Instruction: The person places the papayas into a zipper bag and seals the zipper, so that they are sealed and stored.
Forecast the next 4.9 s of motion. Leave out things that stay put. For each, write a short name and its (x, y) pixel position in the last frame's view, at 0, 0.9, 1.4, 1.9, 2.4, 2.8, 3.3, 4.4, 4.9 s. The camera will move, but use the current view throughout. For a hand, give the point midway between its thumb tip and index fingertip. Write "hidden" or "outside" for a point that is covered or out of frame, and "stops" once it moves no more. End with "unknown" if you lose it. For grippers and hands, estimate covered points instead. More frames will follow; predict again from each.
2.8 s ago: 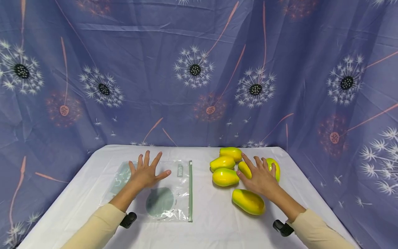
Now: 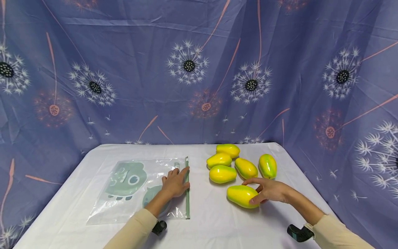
yellow-green papaya: (243, 196) (238, 190) (233, 186) (220, 180) (205, 177) (198, 177) (198, 179) (186, 182) (180, 183)
left hand: (188, 177) (186, 179) (184, 179) (181, 174) (180, 172) (180, 170) (177, 166) (172, 163) (171, 162)
right hand: (249, 196) (243, 189) (237, 184) (223, 180) (207, 176) (199, 177) (199, 177) (189, 181) (183, 182)

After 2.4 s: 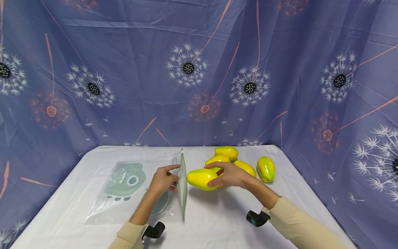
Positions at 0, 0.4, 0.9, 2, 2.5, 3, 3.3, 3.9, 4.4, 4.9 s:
yellow-green papaya: (204, 179) (197, 180) (196, 181) (183, 185) (177, 186) (174, 185) (169, 185) stops
left hand: (179, 174) (179, 173) (175, 168) (171, 165) (170, 164) stops
right hand: (206, 178) (198, 179) (198, 180) (188, 183) (182, 184) (184, 182) (194, 177) (220, 170) (225, 178) (224, 178)

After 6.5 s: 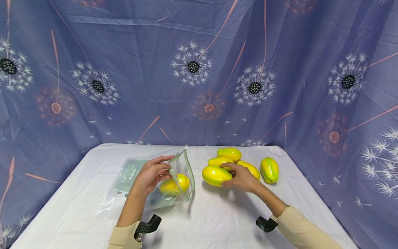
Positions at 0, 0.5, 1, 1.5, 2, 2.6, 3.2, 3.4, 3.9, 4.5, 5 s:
yellow-green papaya: (217, 176) (210, 178) (205, 182) (201, 183) (196, 184) (192, 184) (187, 184) (184, 185) (180, 188) (172, 193) (171, 192)
right hand: (221, 177) (214, 179) (209, 183) (205, 184) (200, 186) (197, 185) (194, 184) (193, 184) (191, 186) (186, 190) (187, 188)

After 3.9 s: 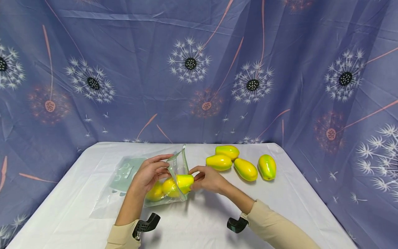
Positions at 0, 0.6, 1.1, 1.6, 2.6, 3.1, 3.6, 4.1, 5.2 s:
yellow-green papaya: (178, 186) (169, 192) stops
right hand: (189, 184) (184, 188) (185, 186) (199, 175) (234, 156) (249, 165) (249, 171) (249, 172) (250, 169)

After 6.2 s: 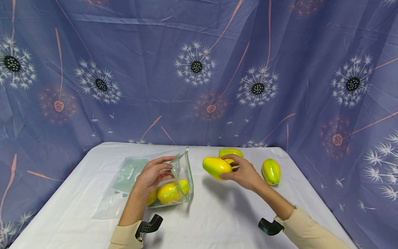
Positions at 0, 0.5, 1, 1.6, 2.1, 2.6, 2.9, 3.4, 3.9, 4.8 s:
yellow-green papaya: (218, 168) (206, 179) (199, 184) (191, 186) (184, 189) (179, 190) (177, 192) (173, 193) stops
right hand: (221, 168) (211, 178) (206, 182) (196, 185) (189, 188) (187, 189) (185, 190) (184, 192) (185, 192) (221, 168)

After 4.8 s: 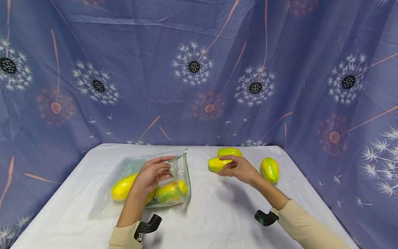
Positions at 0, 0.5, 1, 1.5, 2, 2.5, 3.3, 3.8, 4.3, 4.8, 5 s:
yellow-green papaya: (270, 170) (270, 170) (270, 170) (270, 170) (270, 170) (268, 170) (267, 170) (261, 165) (253, 160) (240, 159) (233, 160)
right hand: (220, 168) (243, 159) (259, 155) (273, 160) (275, 168) (274, 169) (272, 170) (266, 164) (257, 160) (242, 158) (235, 159)

